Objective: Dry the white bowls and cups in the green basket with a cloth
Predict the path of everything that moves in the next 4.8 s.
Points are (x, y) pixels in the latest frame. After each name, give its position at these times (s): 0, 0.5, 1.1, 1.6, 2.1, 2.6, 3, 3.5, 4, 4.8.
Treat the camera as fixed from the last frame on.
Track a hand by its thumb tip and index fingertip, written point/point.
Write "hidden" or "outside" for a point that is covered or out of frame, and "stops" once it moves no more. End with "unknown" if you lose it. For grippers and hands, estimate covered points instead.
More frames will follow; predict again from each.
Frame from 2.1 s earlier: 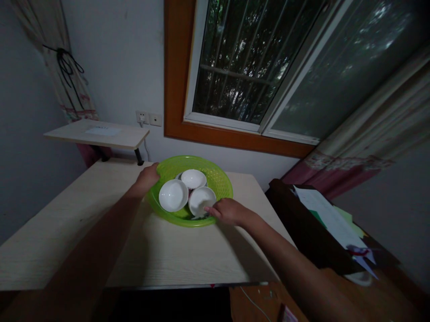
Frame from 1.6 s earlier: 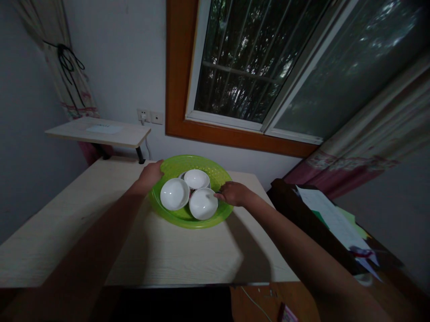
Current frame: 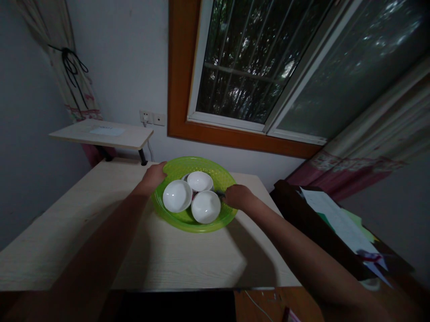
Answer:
small grey-blue cloth: (222, 196) (213, 176) (221, 197) (216, 185) (217, 191) (218, 186) (215, 178) (215, 180) (214, 181) (217, 186)
right hand: (221, 198)/(228, 199) (218, 183)/(211, 177) (221, 200)/(227, 201) (220, 189)/(215, 186) (221, 195)/(222, 195) (222, 191)/(218, 187) (220, 184)/(215, 178) (220, 185)/(216, 180) (218, 187)/(215, 181) (220, 192)/(220, 193)

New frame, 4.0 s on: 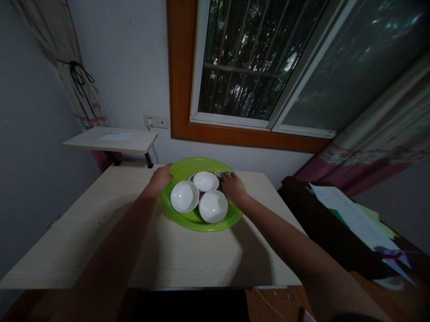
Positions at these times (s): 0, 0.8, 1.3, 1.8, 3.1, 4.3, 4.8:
small grey-blue cloth: (220, 181) (224, 186) (236, 209) (225, 187) (227, 191) (233, 204) (222, 177)
right hand: (224, 186)/(221, 181) (226, 191)/(227, 192) (230, 205)/(240, 210) (228, 186)/(227, 186) (234, 194)/(234, 196) (237, 205)/(238, 207) (227, 183)/(220, 180)

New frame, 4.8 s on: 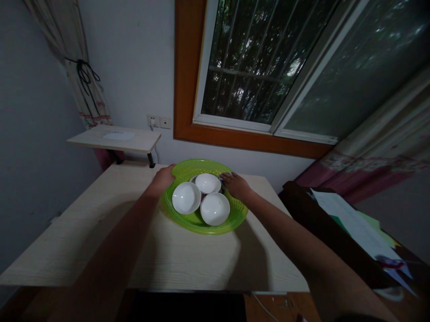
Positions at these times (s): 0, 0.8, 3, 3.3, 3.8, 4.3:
small grey-blue cloth: (224, 180) (230, 229) (229, 202) (224, 186) (225, 185) (224, 181)
right hand: (229, 186)/(222, 183) (213, 221)/(228, 229) (231, 203)/(231, 202) (226, 190)/(220, 185) (229, 188)/(225, 183) (227, 186)/(223, 181)

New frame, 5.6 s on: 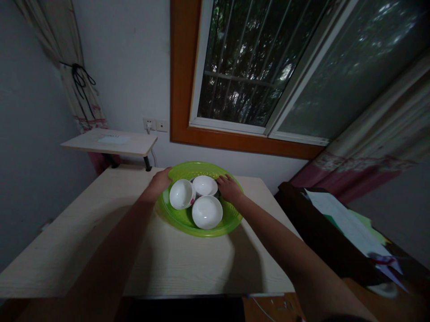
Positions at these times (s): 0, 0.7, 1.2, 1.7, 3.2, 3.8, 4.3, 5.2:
small grey-blue cloth: (219, 186) (221, 181) (217, 175) (225, 192) hidden (221, 180) (225, 209) (220, 224)
right hand: (220, 188)/(217, 185) (225, 191)/(222, 190) (222, 188)/(217, 183) (226, 202)/(228, 204) unknown

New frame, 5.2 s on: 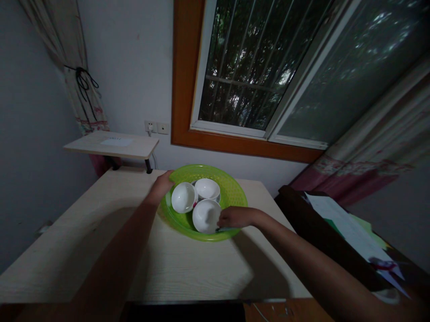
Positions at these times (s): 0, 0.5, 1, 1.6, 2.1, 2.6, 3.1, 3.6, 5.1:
small grey-blue cloth: (221, 228) (222, 183) (198, 173) (187, 174) (184, 177) (181, 180) (192, 179) hidden (177, 179)
left hand: (173, 183)/(176, 173) (173, 184)/(175, 172) (172, 184)/(175, 172) (172, 184)/(177, 173) (172, 184)/(177, 173) (173, 183)/(177, 172) (173, 183)/(178, 173) (173, 184)/(177, 173) (174, 168)/(177, 174)
right hand: (217, 225)/(222, 229) (225, 193)/(222, 193) (205, 177)/(198, 175) (193, 180)/(188, 176) unknown

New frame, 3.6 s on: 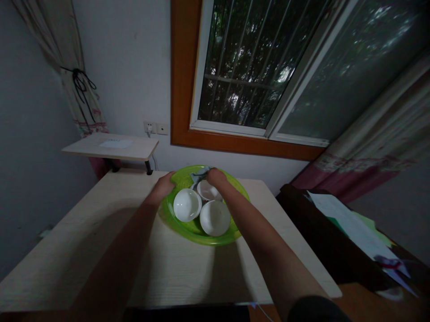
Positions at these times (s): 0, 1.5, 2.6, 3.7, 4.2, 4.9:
small grey-blue cloth: hidden (178, 180) (198, 174) (199, 172) (176, 179) (201, 172)
left hand: (173, 185)/(178, 174) (174, 170)/(177, 175) (176, 173)/(180, 175) unknown

